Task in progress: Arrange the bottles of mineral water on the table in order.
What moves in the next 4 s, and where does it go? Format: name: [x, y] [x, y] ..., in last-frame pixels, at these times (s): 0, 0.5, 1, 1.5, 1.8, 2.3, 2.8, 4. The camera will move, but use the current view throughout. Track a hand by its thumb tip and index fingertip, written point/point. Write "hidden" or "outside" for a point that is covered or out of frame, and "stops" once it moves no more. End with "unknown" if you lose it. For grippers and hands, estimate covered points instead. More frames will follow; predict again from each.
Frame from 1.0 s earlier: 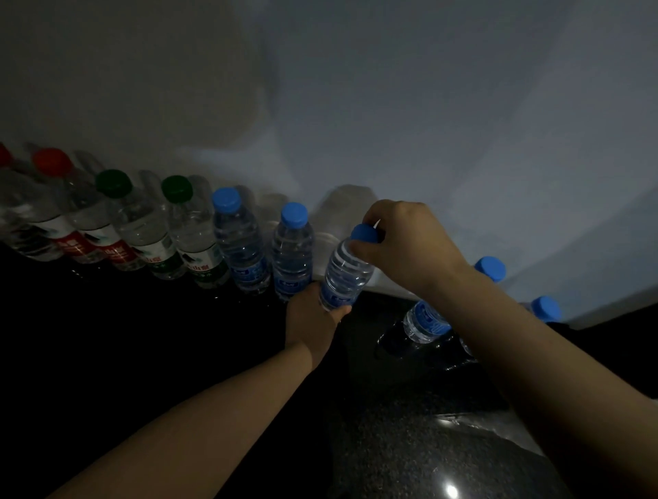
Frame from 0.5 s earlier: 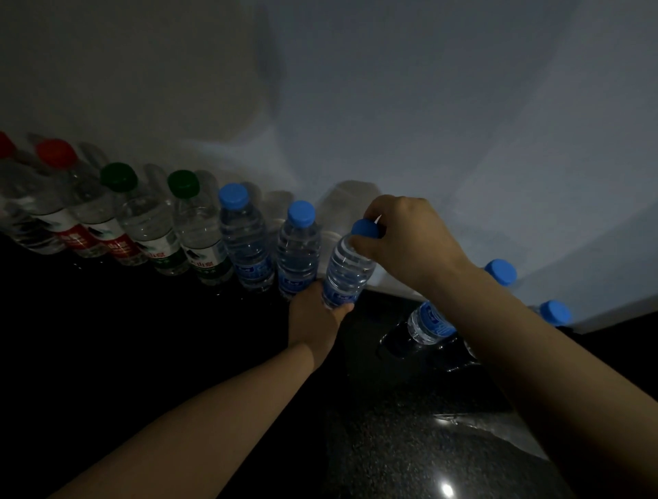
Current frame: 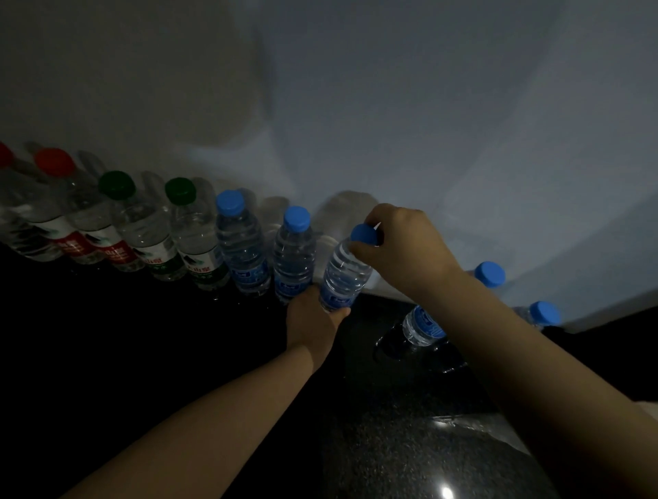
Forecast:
blue-capped water bottle: [443, 310] [443, 310] [443, 310] [449, 305] [452, 306] [445, 308] [445, 307] [395, 285]
left hand: [348, 305]/[335, 293] [344, 326]/[332, 310] [392, 348]/[379, 317] [406, 341]/[394, 312] [416, 341]/[401, 311] [436, 346]/[428, 323] [438, 342]/[432, 323] [390, 316]/[380, 297]
right hand: [351, 239]/[366, 220] [395, 272]/[407, 257] [496, 293]/[503, 280] [465, 268]/[491, 266] [479, 273]/[486, 269] [480, 285]/[475, 263] [475, 283]/[479, 265] [411, 259]/[411, 241]

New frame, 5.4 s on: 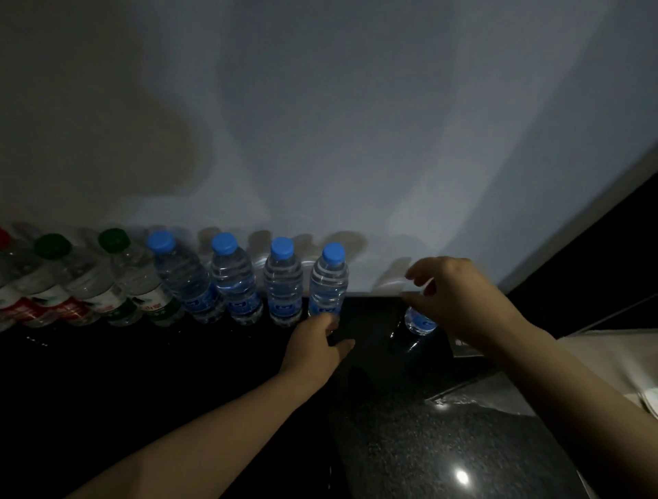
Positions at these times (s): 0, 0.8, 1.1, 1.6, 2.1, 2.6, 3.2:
small blue-capped water bottle: [428, 311] [434, 303] [434, 302] [417, 314] [375, 301] [362, 295] [364, 295]
left hand: [351, 338]/[338, 316] [401, 340]/[388, 315] [411, 342]/[397, 316] [413, 344]/[405, 329] [378, 336]/[370, 309] [365, 337]/[347, 307] [369, 331]/[348, 306]
right hand: [405, 291]/[403, 270] [443, 286]/[452, 264] [446, 283]/[450, 268] [429, 292]/[429, 276] [382, 277]/[382, 262] [367, 273]/[366, 261] [368, 273]/[367, 260]

